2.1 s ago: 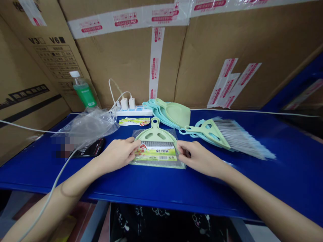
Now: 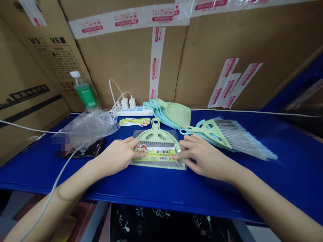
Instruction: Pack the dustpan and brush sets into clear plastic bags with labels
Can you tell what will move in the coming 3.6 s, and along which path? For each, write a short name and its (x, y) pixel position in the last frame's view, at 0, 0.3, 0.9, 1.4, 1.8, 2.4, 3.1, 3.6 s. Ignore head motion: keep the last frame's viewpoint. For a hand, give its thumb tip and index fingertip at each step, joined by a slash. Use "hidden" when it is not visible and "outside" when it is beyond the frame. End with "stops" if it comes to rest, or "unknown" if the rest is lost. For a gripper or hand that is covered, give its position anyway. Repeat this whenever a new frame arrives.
left hand: (130, 151)/(144, 155) (132, 151)/(138, 156) (137, 156)/(151, 155) (126, 148)/(138, 155) (129, 149)/(131, 156) (140, 157)/(155, 156) (129, 148)/(133, 156) (132, 153)/(129, 152)
right hand: (183, 155)/(170, 161) (179, 156)/(181, 162) (163, 163)/(155, 156) (176, 157)/(178, 161) (174, 157)/(183, 163) (166, 163)/(157, 158) (176, 156)/(184, 162) (179, 152)/(177, 145)

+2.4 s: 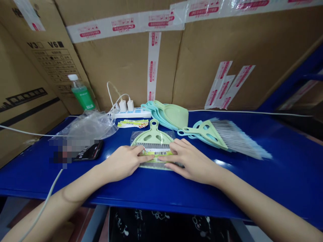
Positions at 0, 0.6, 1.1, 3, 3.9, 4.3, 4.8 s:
bagged green dustpan and brush set: (153, 147) (154, 148) (154, 148) hidden hidden (214, 123) (231, 122)
green brush with gray bristles: (219, 135) (219, 135) (219, 135) (236, 134) (212, 158) (208, 158) (209, 160)
stack of blue brushes: (217, 144) (217, 144) (217, 144) (232, 145) (208, 163) (204, 163) (205, 165)
left hand: (138, 159)/(153, 157) (127, 150)/(132, 158) (130, 155)/(127, 154) (204, 139)/(205, 129) (174, 154)/(186, 143) (179, 160)/(183, 141) (181, 157)/(179, 144)
right hand: (165, 165)/(156, 160) (174, 158)/(182, 163) (177, 153)/(174, 146) unknown

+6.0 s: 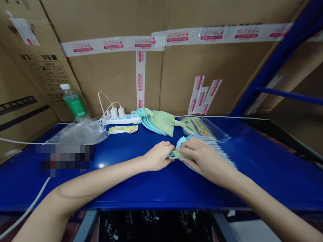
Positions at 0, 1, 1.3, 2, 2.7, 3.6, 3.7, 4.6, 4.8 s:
green brush with gray bristles: (194, 158) (195, 150) (176, 155) (148, 161) (149, 162) (173, 151) (173, 151) (149, 161) (144, 164)
stack of blue brushes: (201, 149) (215, 149) (208, 154) (215, 156) stops
green dustpan: (163, 122) (163, 122) (163, 122) (163, 122) (163, 122) (163, 120) (163, 120) (141, 166) (140, 167)
left hand: (173, 159)/(173, 155) (175, 159)/(178, 144) (154, 156)/(152, 153) (121, 161)/(125, 160) (127, 154)/(131, 157) (156, 127)/(159, 129) (156, 127)/(158, 131) (126, 174)/(131, 183) (130, 178)/(132, 185)
right hand: (181, 155)/(176, 157) (184, 146)/(178, 147) (160, 152)/(157, 152) (164, 145)/(157, 141) (165, 146)/(158, 140) (169, 129)/(176, 137) (168, 128)/(176, 136) (147, 140)/(147, 143) (140, 143)/(139, 148)

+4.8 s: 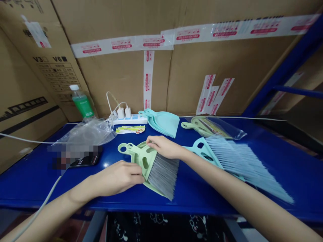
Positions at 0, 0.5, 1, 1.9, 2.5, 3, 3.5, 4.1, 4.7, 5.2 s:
green brush with gray bristles: (153, 165) (146, 164) (147, 165) (156, 168) (156, 169) stops
green dustpan: (149, 168) (150, 169) (151, 169) (160, 171) stops
left hand: (141, 180)/(143, 186) (127, 144)/(127, 147) (128, 145)/(131, 149) (138, 154)/(141, 158) (138, 156)/(144, 158) (138, 157)/(144, 155) (139, 158)/(144, 156) (139, 158)/(144, 156) (140, 156)/(143, 163) (140, 160)/(144, 163)
right hand: (149, 144)/(147, 148) (143, 143)/(141, 145) (142, 157)/(138, 146) (150, 183)/(141, 153) (151, 185)/(142, 153) stops

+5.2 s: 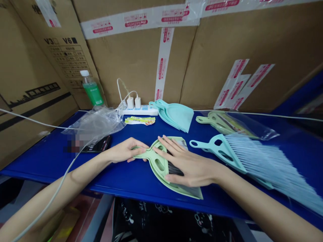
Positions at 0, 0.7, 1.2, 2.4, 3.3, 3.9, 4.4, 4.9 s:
green brush with gray bristles: (168, 164) (168, 163) (166, 163) (167, 163) (171, 164) (172, 164) (163, 163) (161, 158)
stack of blue brushes: (250, 161) (250, 161) (254, 160) (264, 167) (257, 159) stops
green dustpan: (172, 167) (171, 166) (170, 167) (171, 168) (175, 169) (176, 169) (168, 168) (165, 161)
left hand: (150, 151)/(153, 155) (150, 151)/(150, 158) (149, 152)/(149, 160) (149, 153)/(146, 163) (153, 153)/(154, 161) (151, 148)/(153, 152) (143, 152)/(146, 157) (141, 150)/(142, 158)
right hand: (163, 180)/(152, 147) (166, 182)/(153, 149) (200, 152)/(194, 148) (215, 149)/(205, 142) (213, 147)/(197, 137) (174, 154)/(165, 141) (163, 142)/(155, 135) (155, 124)/(149, 124)

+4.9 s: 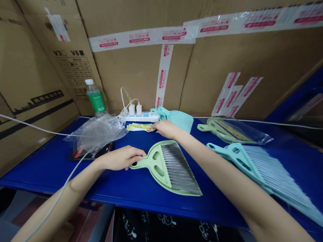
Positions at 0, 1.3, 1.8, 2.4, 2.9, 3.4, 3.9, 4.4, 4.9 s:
green dustpan: (170, 168) (172, 177) (173, 177) (173, 177) (172, 176) (171, 176) (170, 169) stops
yellow-green label card: (142, 127) hidden (179, 160) (182, 176) (180, 175) (180, 174) (181, 170) stops
left hand: (145, 157)/(146, 165) (148, 159)/(151, 165) (148, 158)/(152, 165) (149, 159)/(151, 165) (148, 157)/(150, 162) (151, 157)/(151, 161) (149, 153)/(150, 157) stops

